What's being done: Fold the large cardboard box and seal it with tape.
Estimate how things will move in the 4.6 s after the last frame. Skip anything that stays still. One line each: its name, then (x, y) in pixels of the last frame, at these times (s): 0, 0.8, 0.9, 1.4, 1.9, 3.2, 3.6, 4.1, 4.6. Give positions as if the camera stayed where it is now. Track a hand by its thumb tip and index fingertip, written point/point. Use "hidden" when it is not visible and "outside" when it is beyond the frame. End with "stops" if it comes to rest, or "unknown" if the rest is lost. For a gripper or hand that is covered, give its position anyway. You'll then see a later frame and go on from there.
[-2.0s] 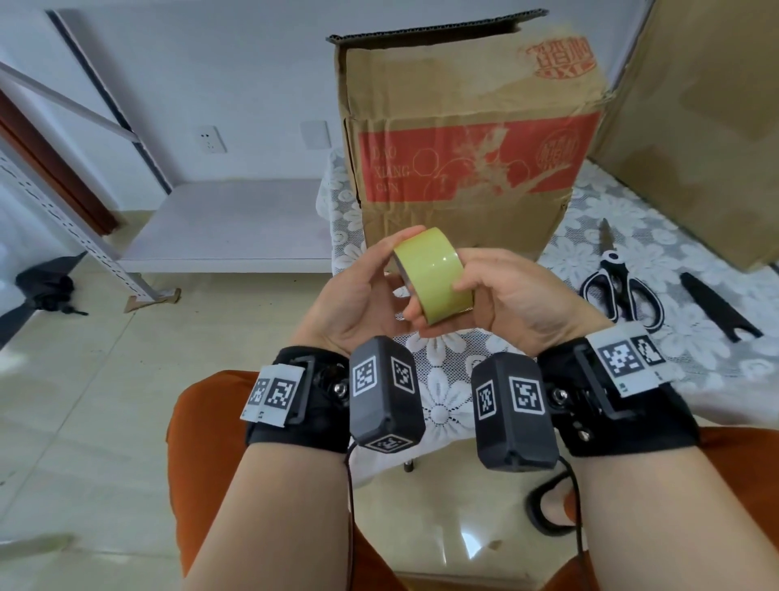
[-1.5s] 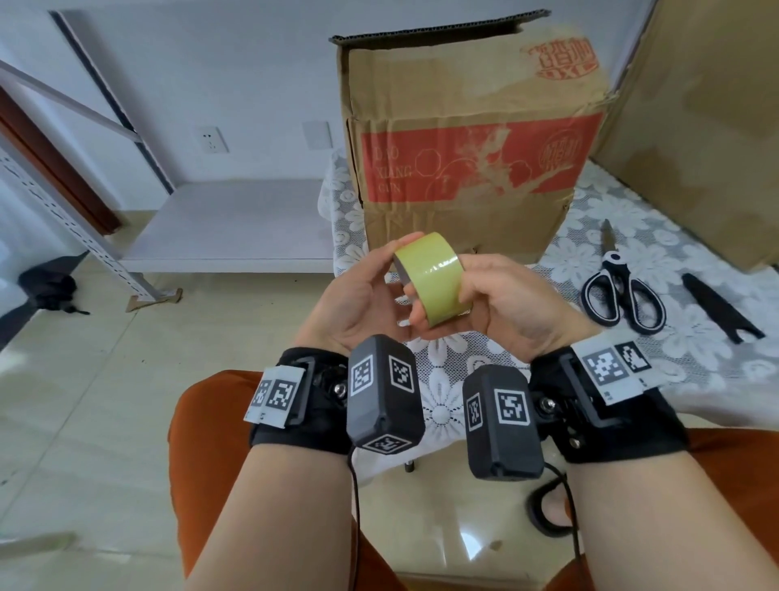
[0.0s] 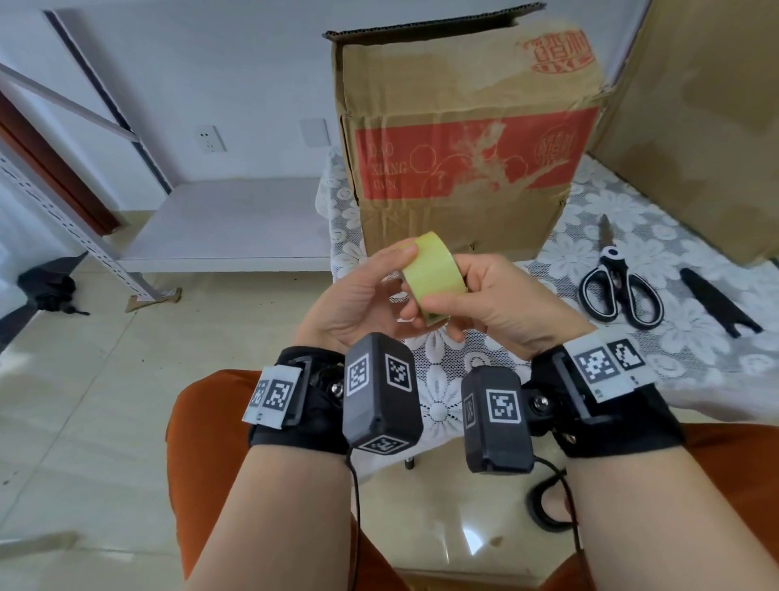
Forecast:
left hand: (430, 255)/(430, 257) (427, 236)/(433, 247) (426, 237)/(433, 251) (415, 235)/(437, 256) (411, 234)/(438, 262) (425, 238)/(435, 256) (426, 233)/(438, 256) (402, 232)/(423, 260) (401, 231)/(424, 261)
right hand: (417, 304)/(407, 290) (419, 294)/(409, 282) (421, 277)/(411, 281) (430, 284)/(419, 286) (428, 291)/(412, 287) (456, 296)/(416, 293) (457, 288)/(413, 279) (452, 277)/(407, 278) (444, 277)/(413, 281)

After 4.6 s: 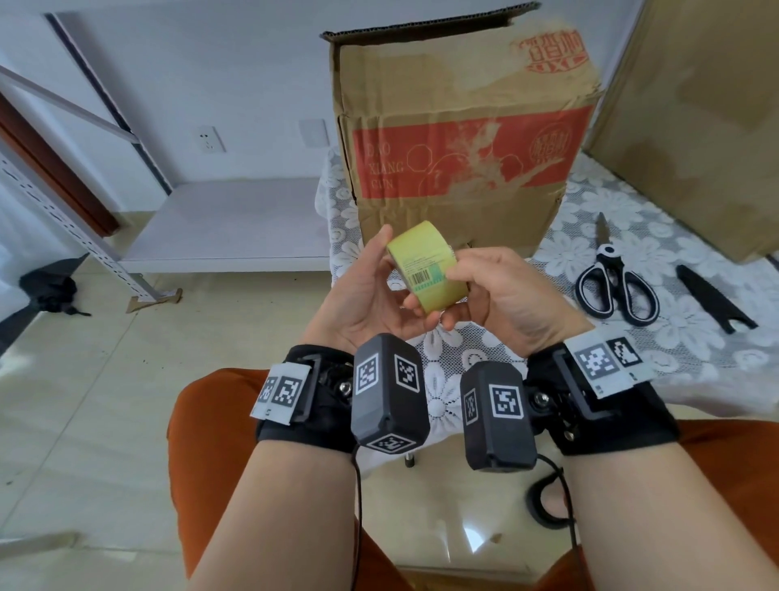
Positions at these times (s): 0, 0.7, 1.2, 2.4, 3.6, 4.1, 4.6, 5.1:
roll of yellowish packing tape: (427, 266) (430, 274) (427, 283) (426, 280) (435, 289) (432, 290) (432, 289) (430, 283)
left hand: (398, 230)/(422, 260) (418, 219)/(440, 254) (425, 228)/(443, 265) (403, 223)/(432, 266) (433, 258)/(433, 264) (433, 253)/(451, 268) (432, 253)/(451, 272) (421, 243)/(438, 263)
right hand: (440, 275)/(410, 279) (456, 248)/(436, 274) (454, 283)/(442, 282) (444, 288)/(431, 279) (432, 328)/(412, 312) (434, 310)/(409, 305) (442, 311)/(408, 300) (445, 300)/(408, 292)

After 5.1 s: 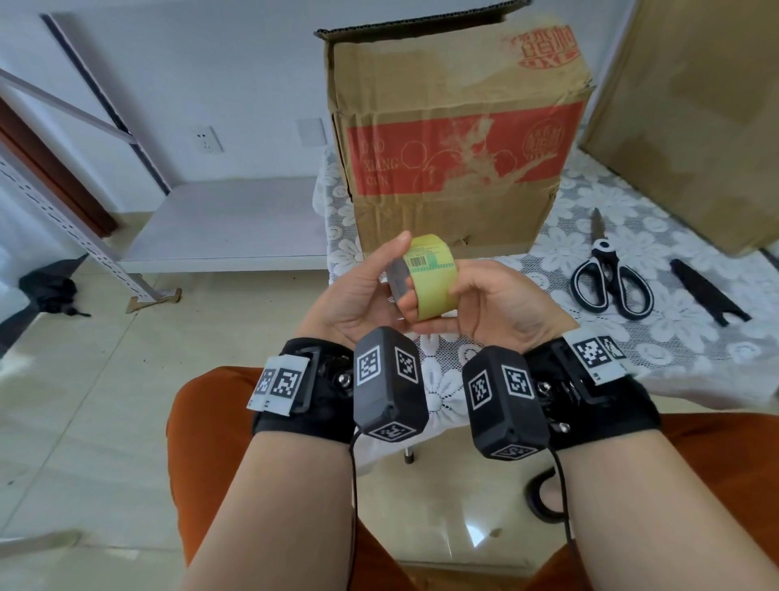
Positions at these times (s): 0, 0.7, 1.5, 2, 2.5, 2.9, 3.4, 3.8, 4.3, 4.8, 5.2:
roll of yellowish packing tape: (425, 278) (419, 275) (424, 281) (422, 283) (428, 288) (423, 273) (429, 268) (438, 280) (451, 273) (446, 287) (443, 289)
left hand: (416, 238)/(433, 259) (403, 234)/(425, 256) (430, 259)/(428, 245) (425, 256)/(427, 243) (428, 261)/(431, 244) (419, 242)/(419, 251) (405, 239)/(423, 256) (423, 250)/(431, 266) (447, 297)/(434, 250) (439, 266)/(437, 254) (437, 265)/(432, 258)
right hand: (440, 294)/(403, 287) (436, 292)/(404, 278) (440, 286)/(426, 282) (433, 312)/(411, 299) (426, 298)/(411, 304) (431, 285)/(426, 275) (421, 292)/(425, 266) (433, 288)/(446, 239) (460, 258)/(438, 264) (441, 298)/(419, 294) (444, 322)/(421, 301)

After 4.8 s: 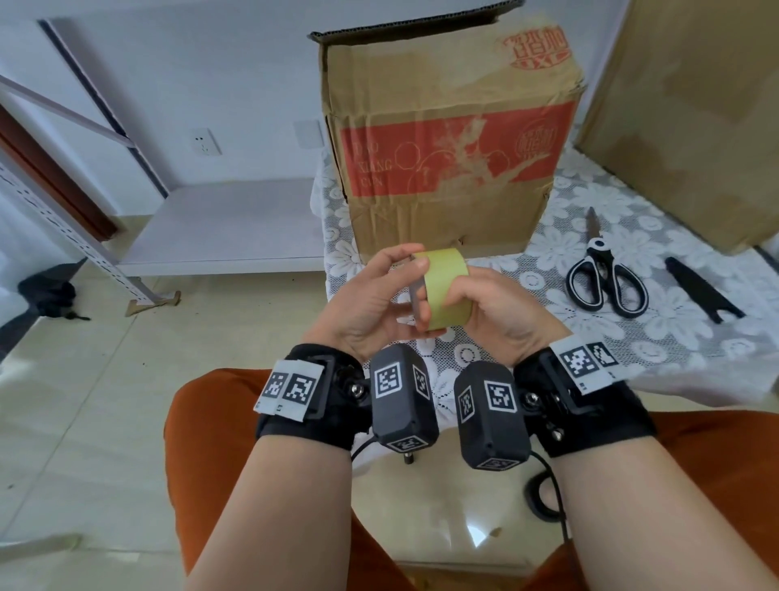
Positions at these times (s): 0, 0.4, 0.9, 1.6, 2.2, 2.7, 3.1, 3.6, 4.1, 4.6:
roll of yellowish packing tape: (441, 288) (438, 289) (438, 291) (442, 283) (461, 211) (456, 275) (449, 283) (449, 288) (450, 302) (451, 307)
left hand: (433, 266)/(432, 255) (431, 265)/(427, 259) (429, 263)/(426, 270) (433, 263)/(434, 266) (462, 181)/(458, 198) (456, 236)/(473, 264) (448, 240)/(463, 264) (452, 245)/(448, 256) (446, 267)/(445, 268) (450, 268)/(449, 275)
right hand: (435, 298)/(414, 294) (439, 322)/(416, 302) (446, 293)/(418, 285) (452, 290)/(419, 283) (461, 203)/(427, 192) (442, 257)/(425, 269) (434, 284)/(421, 285) (430, 285)/(425, 293) (440, 289)/(428, 310) (446, 296)/(427, 295)

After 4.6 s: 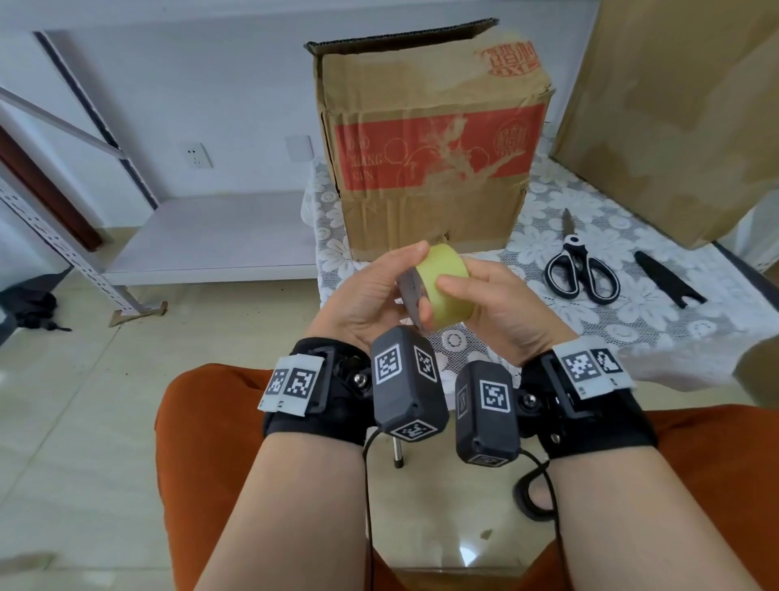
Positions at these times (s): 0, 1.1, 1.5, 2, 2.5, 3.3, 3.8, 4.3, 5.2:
roll of yellowish packing tape: (437, 286) (442, 298) (443, 300) (446, 298) (444, 298) (436, 305) stops
left hand: (435, 249)/(435, 260) (440, 266)/(443, 277) (443, 268)/(444, 273) (446, 264)/(460, 269) (438, 264)/(457, 272) (434, 270)/(458, 284) (440, 272)/(457, 284) (444, 276)/(462, 289) (433, 271)/(447, 285)
right hand: (432, 274)/(415, 275) (453, 249)/(429, 281) (452, 254)/(430, 281) (459, 244)/(434, 276) (452, 246)/(420, 272) (425, 266)/(416, 290) (422, 267)/(422, 295) (416, 281)/(419, 292) (428, 281)/(414, 294)

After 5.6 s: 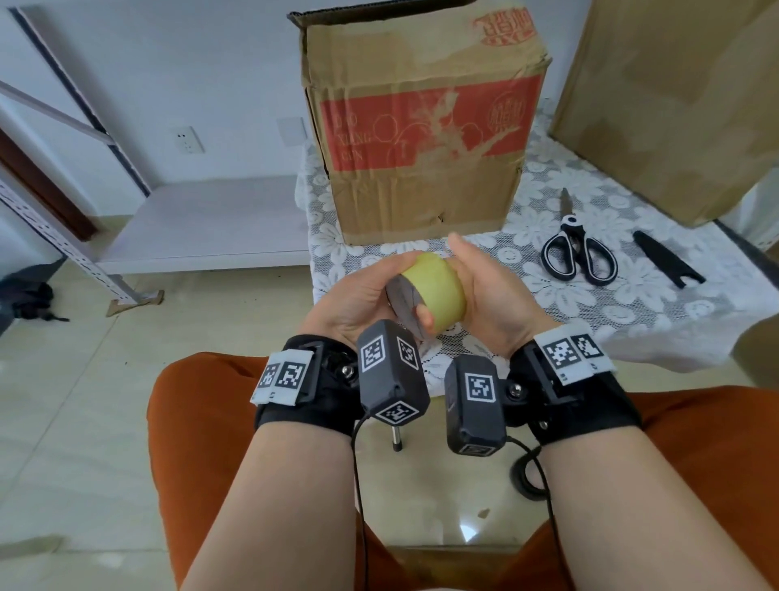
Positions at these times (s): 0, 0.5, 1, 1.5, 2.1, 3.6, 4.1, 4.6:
roll of yellowish packing tape: (427, 294) (428, 294) (430, 293) (437, 265) (425, 269) (419, 265) (424, 259) (427, 266)
left hand: (424, 257)/(435, 267) (424, 259)/(435, 271) (427, 262)/(436, 273) (431, 270)/(407, 272) (420, 255)/(433, 258) (411, 252)/(416, 250) (423, 250)/(423, 244) (431, 260)/(430, 249)
right hand: (436, 240)/(408, 277) (446, 241)/(410, 277) (455, 234)/(421, 277) (455, 229)/(433, 252) (431, 268)/(442, 249) (426, 267)/(429, 281) (433, 271)/(434, 270) (435, 286)/(421, 271)

